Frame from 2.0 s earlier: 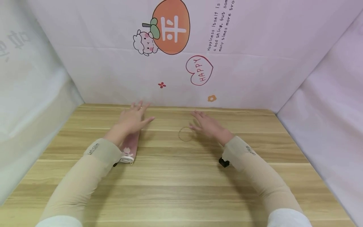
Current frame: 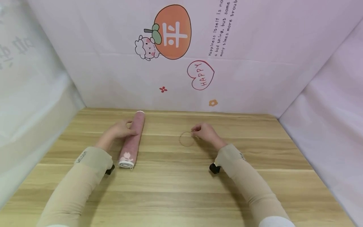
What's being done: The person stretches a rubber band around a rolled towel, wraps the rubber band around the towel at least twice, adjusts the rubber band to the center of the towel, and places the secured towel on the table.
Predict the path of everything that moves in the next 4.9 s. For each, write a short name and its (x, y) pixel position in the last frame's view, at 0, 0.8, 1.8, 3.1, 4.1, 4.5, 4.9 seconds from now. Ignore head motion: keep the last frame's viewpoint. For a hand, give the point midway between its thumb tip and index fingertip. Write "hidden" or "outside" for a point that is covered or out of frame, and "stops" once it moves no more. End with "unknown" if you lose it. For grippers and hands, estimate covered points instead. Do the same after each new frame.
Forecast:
rolled pink towel: (133, 139) (133, 140) (134, 140) (144, 128) (151, 129) (154, 130) (156, 133)
thin tan rubber band: (187, 139) (187, 139) (187, 139) (186, 136) (187, 128) stops
left hand: (139, 126) (140, 128) (139, 131) (145, 128) (154, 128) (158, 131) (161, 134)
right hand: (195, 132) (195, 134) (195, 134) (192, 128) (194, 123) (194, 121) (193, 120)

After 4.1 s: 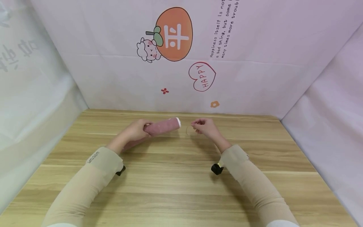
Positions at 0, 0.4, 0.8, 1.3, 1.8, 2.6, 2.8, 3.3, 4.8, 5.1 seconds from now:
rolled pink towel: (152, 130) (155, 132) (157, 135) (158, 136) (159, 135) (159, 133) (160, 133) (161, 134) (159, 130) (159, 129)
thin tan rubber band: (189, 129) (189, 129) (191, 128) (189, 128) (188, 129) (184, 128) (184, 128) (180, 130) (178, 128) (177, 127)
left hand: (156, 130) (159, 132) (162, 135) (163, 137) (165, 135) (165, 133) (164, 132) (166, 133) (165, 130) (164, 129)
right hand: (195, 125) (196, 123) (194, 122) (191, 122) (189, 121) (188, 124) (187, 125) (183, 127) stops

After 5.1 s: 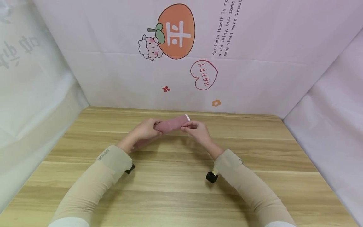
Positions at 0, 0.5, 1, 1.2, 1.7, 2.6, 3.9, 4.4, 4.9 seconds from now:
thin tan rubber band: (178, 125) (176, 124) (176, 125) (175, 124) (177, 124) (179, 126) (180, 120) (180, 117) (180, 116)
left hand: (166, 128) (167, 125) (173, 126) (173, 125) (175, 125) (179, 123) (177, 117) (173, 114) (169, 112)
right hand: (186, 128) (184, 127) (184, 129) (184, 129) (185, 129) (183, 131) (186, 127) (191, 125) (194, 127)

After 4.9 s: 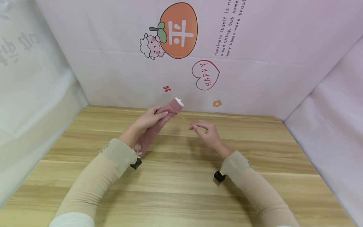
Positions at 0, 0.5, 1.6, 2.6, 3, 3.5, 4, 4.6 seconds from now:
rolled pink towel: (157, 127) (156, 126) (159, 125) (166, 124) (168, 124) (168, 125) (169, 127) (166, 128)
thin tan rubber band: (181, 116) (183, 116) (188, 117) (191, 112) (191, 110) (189, 109) (190, 111) (190, 112)
left hand: (170, 112) (169, 110) (171, 106) (176, 104) (178, 105) (181, 110) (184, 113) (182, 114)
right hand: (195, 128) (200, 130) (208, 129) (217, 116) (209, 105) (205, 109) (209, 106) (201, 103)

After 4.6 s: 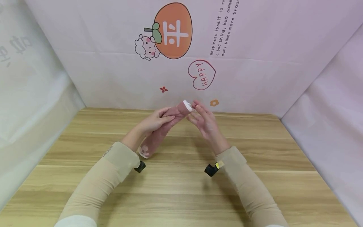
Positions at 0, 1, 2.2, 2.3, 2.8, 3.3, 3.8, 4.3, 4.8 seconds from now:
rolled pink towel: (163, 129) (164, 127) (168, 125) (168, 125) (167, 123) (165, 125) (162, 128) (161, 127) (157, 126)
thin tan rubber band: (187, 112) (188, 114) (183, 123) (183, 123) (183, 120) (180, 120) (178, 119) (178, 117) (175, 115)
left hand: (179, 114) (179, 119) (181, 126) (181, 126) (180, 123) (178, 119) (177, 118) (176, 117) (173, 110)
right hand: (198, 103) (194, 112) (184, 124) (185, 124) (186, 122) (190, 116) (193, 115) (192, 120) (184, 125)

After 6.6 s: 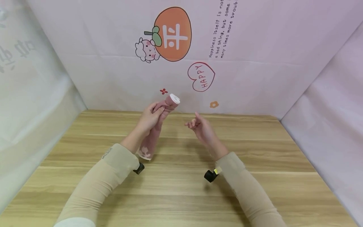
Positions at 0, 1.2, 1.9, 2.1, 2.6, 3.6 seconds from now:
rolled pink towel: (156, 126) (164, 126) (166, 124) (169, 122) (169, 125) (165, 127)
thin tan rubber band: (177, 113) (185, 110) (185, 110) (185, 109) (186, 112) (183, 108)
left hand: (168, 106) (174, 105) (177, 104) (179, 104) (181, 111) (181, 108)
right hand: (198, 120) (205, 108) (202, 110) (200, 105) (200, 105) (197, 102)

